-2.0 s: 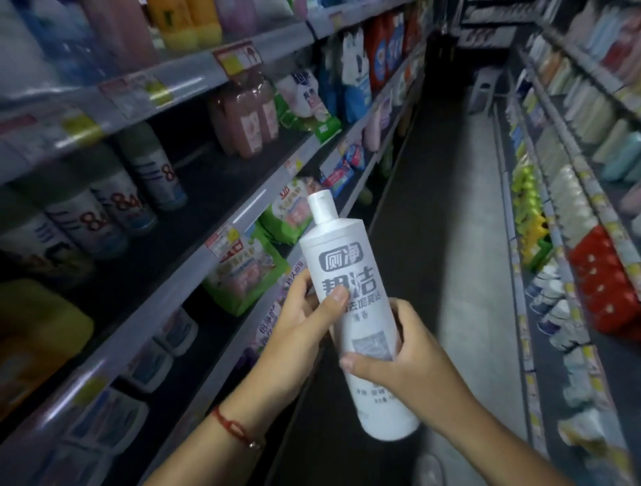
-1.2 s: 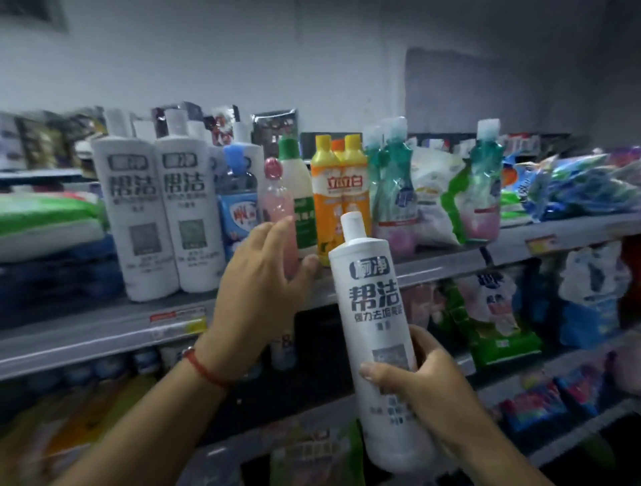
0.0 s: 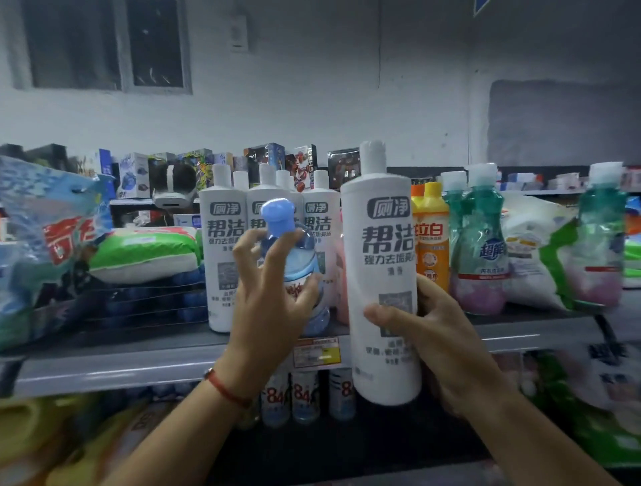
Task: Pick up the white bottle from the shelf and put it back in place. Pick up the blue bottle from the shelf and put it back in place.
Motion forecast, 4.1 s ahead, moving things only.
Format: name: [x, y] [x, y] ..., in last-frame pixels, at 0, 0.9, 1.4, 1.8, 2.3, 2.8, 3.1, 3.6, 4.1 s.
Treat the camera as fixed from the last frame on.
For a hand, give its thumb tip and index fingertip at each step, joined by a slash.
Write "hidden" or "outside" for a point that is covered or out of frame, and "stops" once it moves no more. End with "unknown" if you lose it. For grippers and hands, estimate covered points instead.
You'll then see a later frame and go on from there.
white cleaner bottle: [381, 281] [315, 250] [317, 249] [303, 277] stops
clear blue bottle: [294, 271] [158, 300] [152, 326] [168, 387] outside outside outside outside outside
left hand: [315, 278]/[298, 237] [184, 308]/[156, 259] [174, 307]/[136, 254] [178, 349]/[152, 299] outside outside outside outside outside
right hand: [362, 320]/[371, 285] [297, 272]/[334, 254] [302, 309]/[337, 265] [139, 462]/[178, 399] outside outside outside outside outside

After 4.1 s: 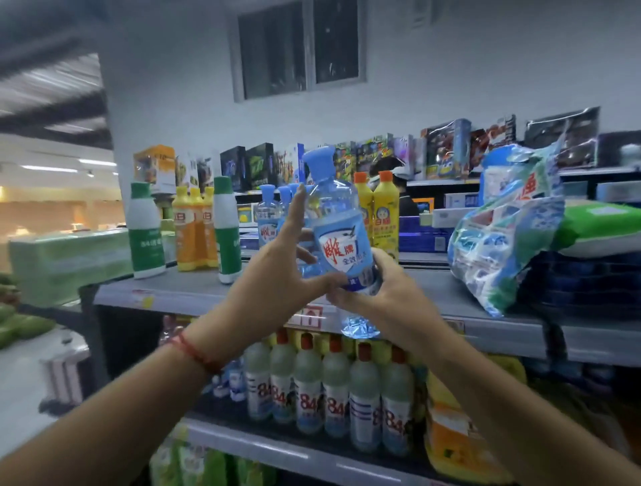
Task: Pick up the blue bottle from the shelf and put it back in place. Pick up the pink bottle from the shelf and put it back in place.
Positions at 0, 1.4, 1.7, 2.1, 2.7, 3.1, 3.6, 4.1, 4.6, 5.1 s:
clear blue bottle: [340, 243] [327, 235] [327, 235] hidden hidden hidden hidden hidden hidden hidden
left hand: [346, 277]/[299, 177] [318, 272]/[323, 234] [377, 300]/[386, 259] outside outside outside outside outside outside outside
right hand: [325, 293]/[340, 258] [335, 275]/[350, 249] [406, 301]/[432, 262] outside outside outside outside outside outside unknown

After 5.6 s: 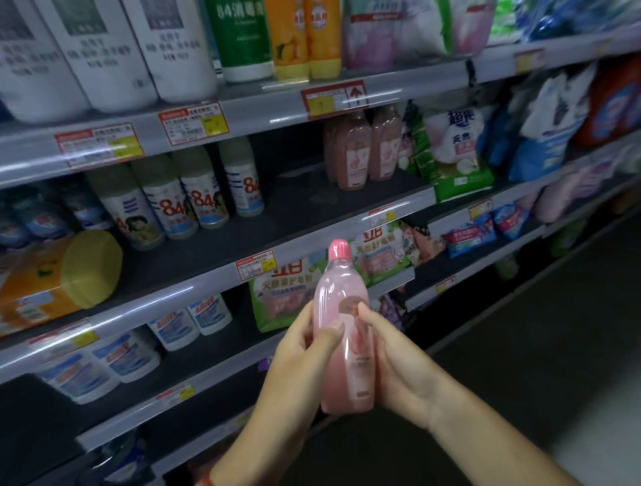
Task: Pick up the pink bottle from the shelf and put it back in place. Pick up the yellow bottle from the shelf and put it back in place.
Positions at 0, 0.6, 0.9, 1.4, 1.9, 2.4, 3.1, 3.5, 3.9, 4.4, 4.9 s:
pink bottle: [345, 331] [352, 323] [370, 283] [389, 171] [370, 159] [374, 165] [374, 165] [374, 165] [374, 165] [374, 165] hidden
yellow bottle with orange label: [324, 36] [324, 36] [324, 36] [324, 36] [324, 36] [324, 36] [324, 36] [324, 36] outside [334, 13] [100, 466]
left hand: [342, 323]/[349, 296] [362, 334]/[349, 291] [399, 323]/[365, 267] [413, 200]/[379, 194] [379, 179]/[366, 169] [386, 189]/[365, 162] [363, 57]/outside outside outside [367, 33]/[327, 26] outside
right hand: [355, 308]/[321, 322] [359, 319]/[342, 315] [375, 295]/[384, 272] [400, 196]/[398, 186] [377, 181]/[373, 165] [392, 191]/[389, 165] [372, 67]/[354, 11] outside outside outside outside/[99, 478]

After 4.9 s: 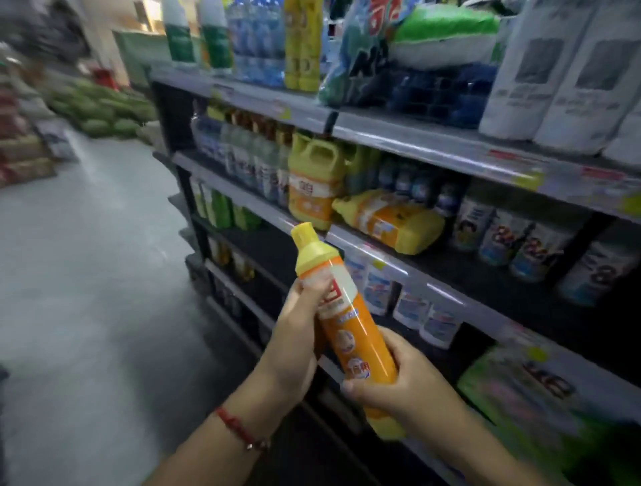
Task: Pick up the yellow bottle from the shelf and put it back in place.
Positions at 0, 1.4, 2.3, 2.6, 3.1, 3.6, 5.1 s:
yellow bottle with orange label: [346, 326] [173, 177] [163, 12] [208, 29] [217, 31] [212, 40] [212, 40]
left hand: [331, 274]/[342, 274] [172, 164]/[166, 146] [157, 5]/outside [198, 20]/outside [214, 28]/outside [187, 47]/[192, 25] outside
right hand: [339, 397]/[347, 330] [162, 200]/[166, 185] [162, 44]/[172, 30] [203, 52]/[218, 47] [212, 52]/[225, 45] [178, 59]/[186, 48] outside

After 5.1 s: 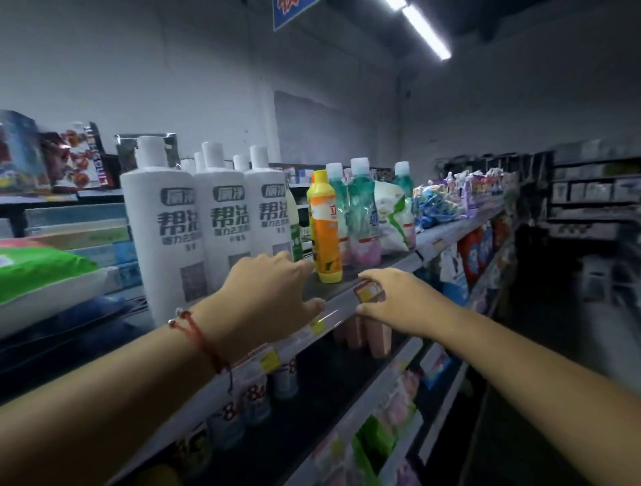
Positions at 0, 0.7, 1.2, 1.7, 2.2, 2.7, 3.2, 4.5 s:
yellow bottle with orange label: [324, 226] [331, 226] [334, 340] hidden hidden hidden hidden hidden
left hand: [331, 298]/[312, 265] [342, 270]/[323, 253] [286, 339]/[313, 321] unknown
right hand: [354, 307]/[358, 272] [322, 264]/[327, 251] [357, 402]/[357, 349] unknown

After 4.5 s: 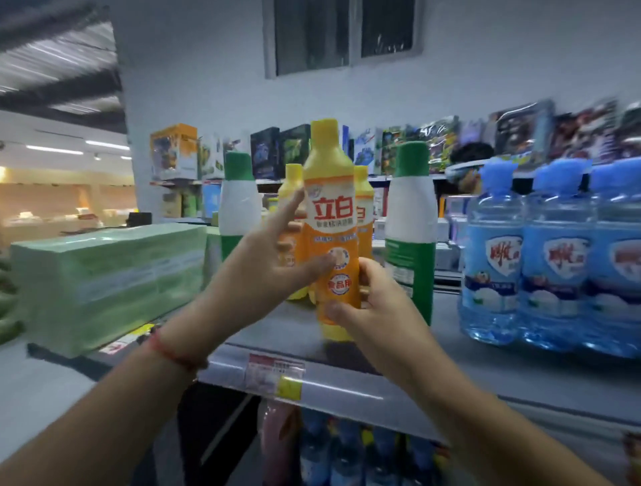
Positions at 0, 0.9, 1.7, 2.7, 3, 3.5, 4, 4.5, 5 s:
left hand: [341, 258]/[318, 184] [351, 262]/[343, 209] unknown
right hand: [318, 298]/[329, 267] [337, 272]/[373, 262] unknown

